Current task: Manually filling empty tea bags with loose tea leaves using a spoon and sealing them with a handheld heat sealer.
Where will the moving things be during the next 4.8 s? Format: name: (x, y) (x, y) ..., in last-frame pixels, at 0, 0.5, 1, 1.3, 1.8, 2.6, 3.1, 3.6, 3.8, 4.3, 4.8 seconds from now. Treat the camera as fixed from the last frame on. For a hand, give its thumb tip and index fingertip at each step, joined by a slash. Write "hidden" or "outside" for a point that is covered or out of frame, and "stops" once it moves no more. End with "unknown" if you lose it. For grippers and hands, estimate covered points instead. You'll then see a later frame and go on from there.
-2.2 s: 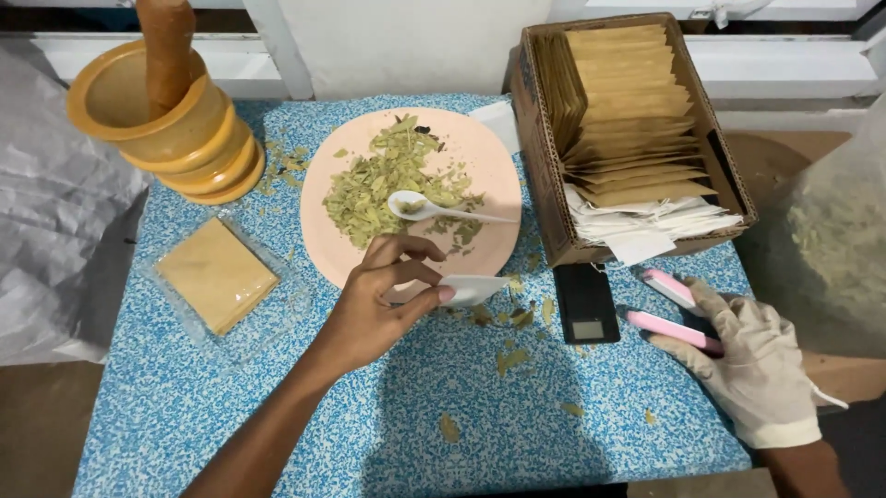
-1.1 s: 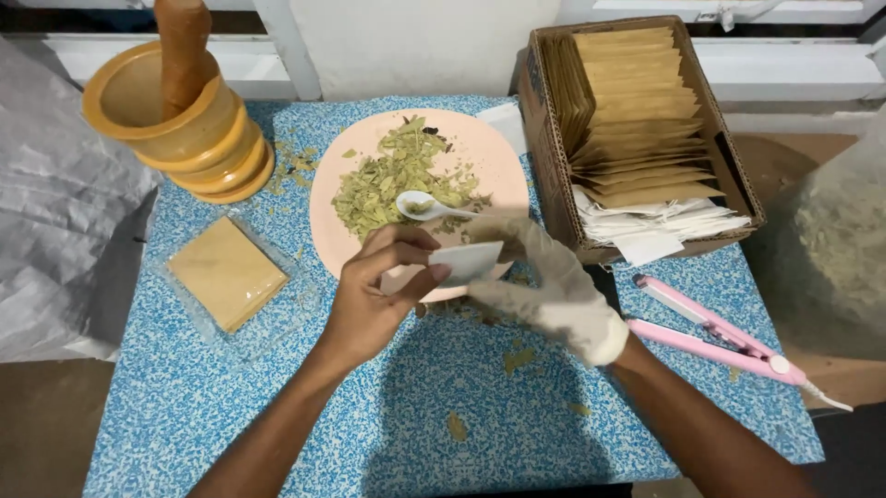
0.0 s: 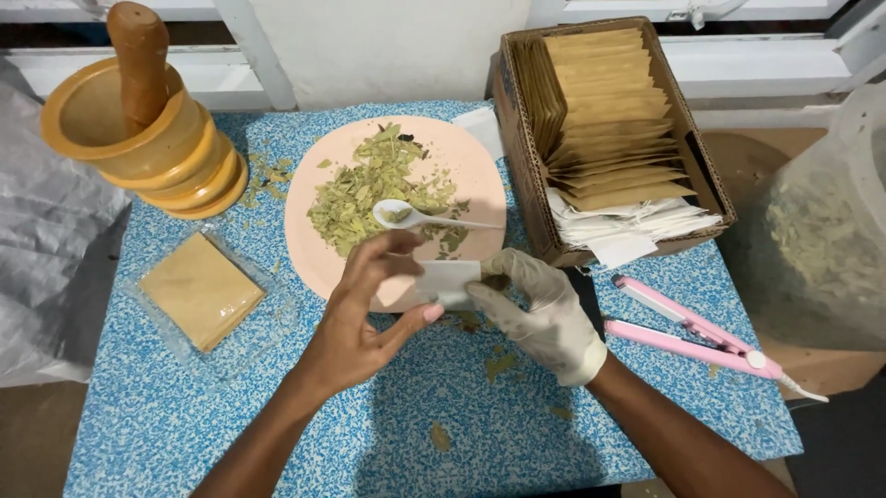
white filled tea bag: (447, 282) (442, 290) (446, 291) (445, 292) (446, 293) (441, 281) (443, 280) (441, 281) (440, 279) (361, 231) (316, 214)
left hand: (433, 311)/(425, 269) (445, 318)/(456, 304) (439, 307)/(445, 300) (440, 309)/(449, 301) (436, 304)/(442, 293) (435, 299)/(439, 289) (432, 299)/(438, 292) (431, 298)/(437, 291) (429, 291)/(434, 285) (355, 250)/(359, 245) (311, 225)/(316, 226)
right hand: (460, 293)/(464, 283) (460, 306)/(461, 298) (452, 309)/(456, 298) (458, 306)/(458, 298) (458, 301)/(460, 295) (451, 291)/(459, 270) (452, 292)/(461, 269) (446, 289)/(456, 270) (449, 290)/(459, 271) (376, 313)/(377, 309) (324, 327)/(312, 321)

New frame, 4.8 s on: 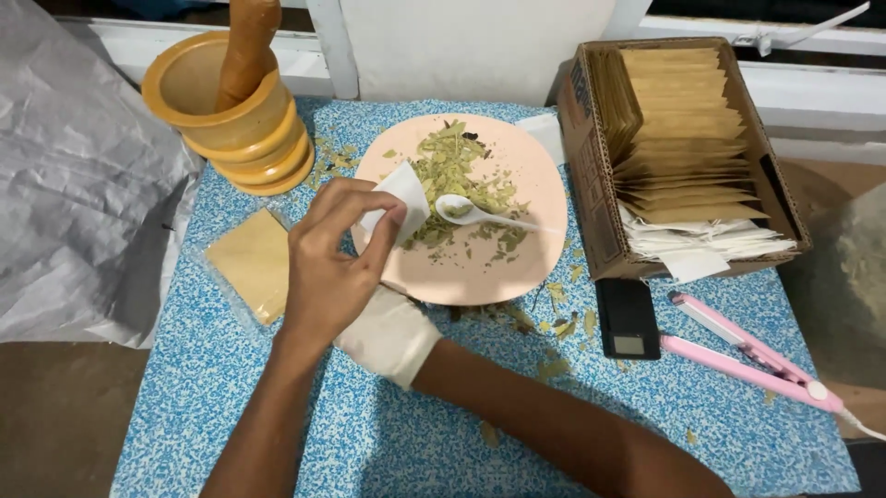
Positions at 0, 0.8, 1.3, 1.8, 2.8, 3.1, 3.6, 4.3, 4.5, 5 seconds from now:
white filled tea bag: (403, 198) (405, 201) (406, 202) (405, 209) (486, 267) (487, 281) stops
brown paper envelope: hidden hidden hidden (378, 317) (501, 343) (500, 342) (501, 347) (495, 349) stops
left hand: (395, 208)/(402, 209) (399, 213)/(408, 213) (400, 213)/(407, 211) (401, 222)/(407, 220) (492, 292)/(492, 283) (489, 295)/(484, 296) stops
right hand: (375, 312)/(362, 305) (395, 307)/(388, 303) (352, 318)/(352, 315) (415, 302)/(400, 300) (518, 296)/(520, 305) (518, 298)/(523, 308) (517, 298)/(521, 310) (512, 302)/(518, 309) (509, 303)/(518, 310) (511, 296)/(519, 303)

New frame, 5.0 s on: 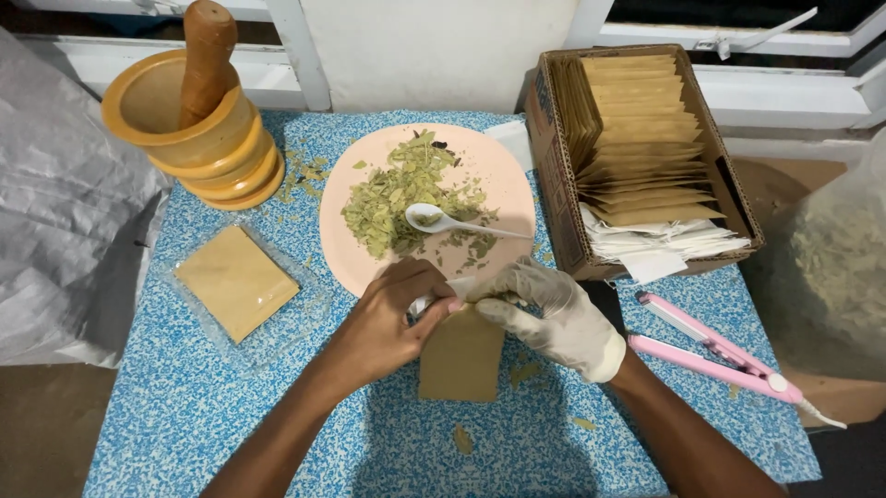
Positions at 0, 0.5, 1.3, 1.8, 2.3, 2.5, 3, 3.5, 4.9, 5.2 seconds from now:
white filled tea bag: (454, 289) (455, 294) (423, 311) (449, 305) (435, 322) (433, 322) (427, 322) (446, 305) (410, 254) (394, 273)
brown paper envelope: (461, 356) (463, 357) (453, 366) (475, 383) (509, 394) (517, 401) (492, 400) (514, 331) (463, 267) (469, 258)
left hand: (452, 301)/(451, 308) (453, 304)/(451, 309) (456, 299)/(454, 309) (459, 305)/(453, 320) (461, 331)/(456, 343) (464, 331)/(454, 338) (455, 331)/(446, 338) (444, 283)/(452, 299) (424, 264)/(415, 274) (422, 263)/(414, 275)
right hand: (476, 303)/(485, 309) (485, 306)/(481, 305) (463, 316)/(458, 304) (485, 328)/(475, 313) (489, 343)/(485, 331) (486, 349)/(481, 346) (467, 352)/(461, 341) (529, 284)/(521, 280) (520, 284)/(514, 269) (525, 271)/(518, 272)

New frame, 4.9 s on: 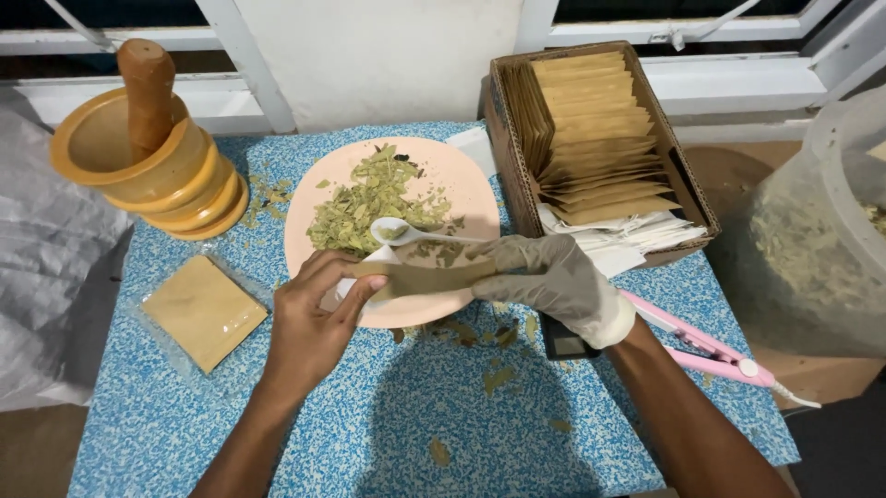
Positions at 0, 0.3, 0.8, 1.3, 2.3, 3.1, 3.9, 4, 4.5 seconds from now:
white filled tea bag: (368, 270) (353, 290) (357, 274) (360, 271) (358, 274) (346, 280) (358, 249) (357, 248) (353, 254)
brown paper envelope: (422, 278) (428, 269) (429, 272) (427, 276) (434, 270) (445, 254) (439, 278) (439, 275) (435, 271)
left hand: (382, 279)/(375, 289) (381, 278)/(374, 290) (376, 273)/(375, 282) (378, 273)/(380, 278) (381, 269)/(378, 282) (377, 272)/(376, 271) (357, 261)/(367, 258) (356, 260)/(364, 257) (363, 267)/(364, 263)
right hand: (480, 291)/(474, 276) (484, 277)/(480, 279) (461, 286)/(462, 258) (490, 267)/(473, 263) (469, 295)/(452, 287) (483, 311)/(464, 296) (515, 321)/(499, 302) (514, 319)/(496, 297) (519, 323)/(501, 306)

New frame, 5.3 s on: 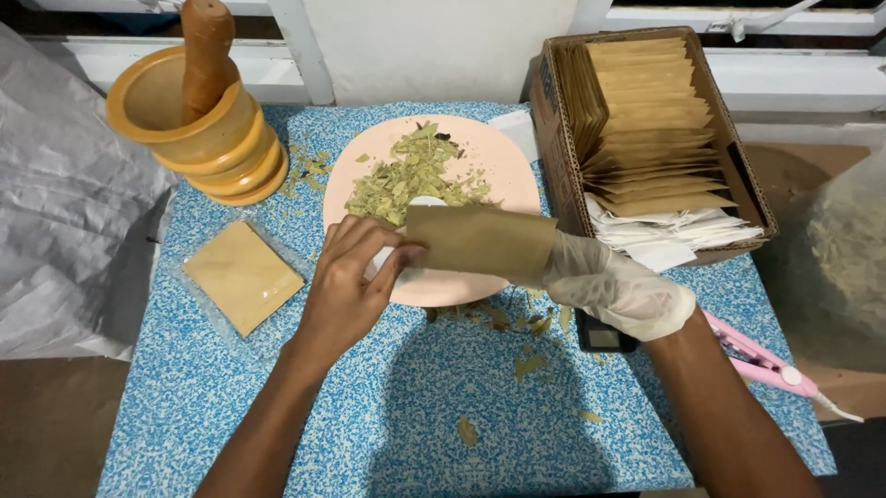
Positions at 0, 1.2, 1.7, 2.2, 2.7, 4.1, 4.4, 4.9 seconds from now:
white filled tea bag: (385, 259) (466, 237) (472, 253) (479, 259) (474, 253) (508, 230) (511, 226) (502, 237)
brown paper envelope: (480, 243) (455, 296) (454, 305) (464, 312) (463, 305) (440, 290) (436, 274) (437, 270)
left hand: (409, 251)/(416, 254) (487, 360)/(459, 244) (483, 345)/(468, 266) (486, 344)/(471, 275) (486, 340)/(468, 264) (484, 319)/(441, 249) (472, 300)/(421, 236) (481, 300)/(420, 232)
right hand: (549, 300)/(533, 292) (483, 326)/(437, 293) (469, 328)/(437, 291) (469, 314)/(447, 278) (483, 297)/(464, 266) (501, 272)/(493, 257) (495, 269)/(493, 256) (512, 256)/(510, 254)

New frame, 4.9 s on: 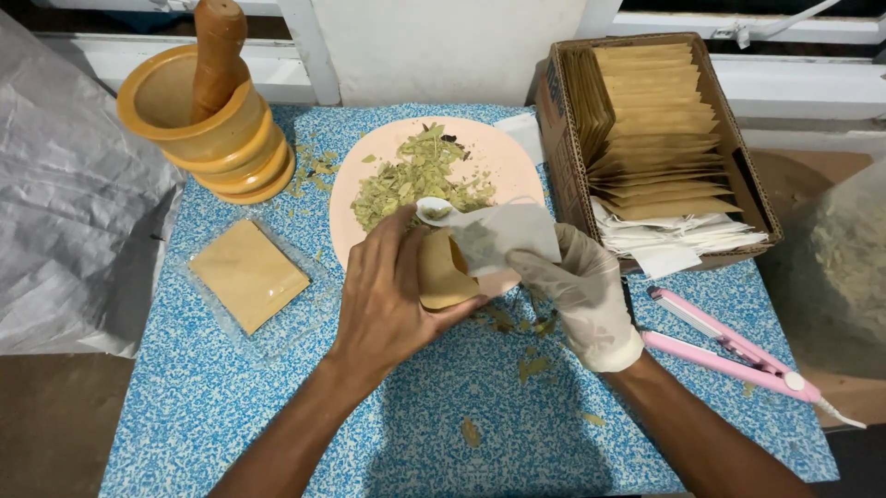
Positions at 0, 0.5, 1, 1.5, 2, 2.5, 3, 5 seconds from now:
white filled tea bag: (507, 238) (500, 244) (499, 248) (495, 252) (488, 259) (496, 274) (509, 302) (497, 340)
brown paper envelope: (442, 270) (438, 268) (438, 269) (442, 270) (446, 271) (451, 283) (462, 298) (454, 328)
left hand: (485, 300)/(425, 231) (483, 299)/(417, 223) (485, 301)/(417, 222) (485, 303)/(422, 224) (486, 309)/(427, 226) (484, 316)/(442, 230) (491, 340)/(466, 248) (484, 373)/(478, 282)
right hand: (517, 257)/(515, 255) (502, 276)/(516, 252) (511, 278)/(506, 244) (501, 270)/(503, 244) (498, 270)/(498, 255) (504, 259)/(501, 213) (518, 291)/(522, 264) (516, 346)/(520, 273)

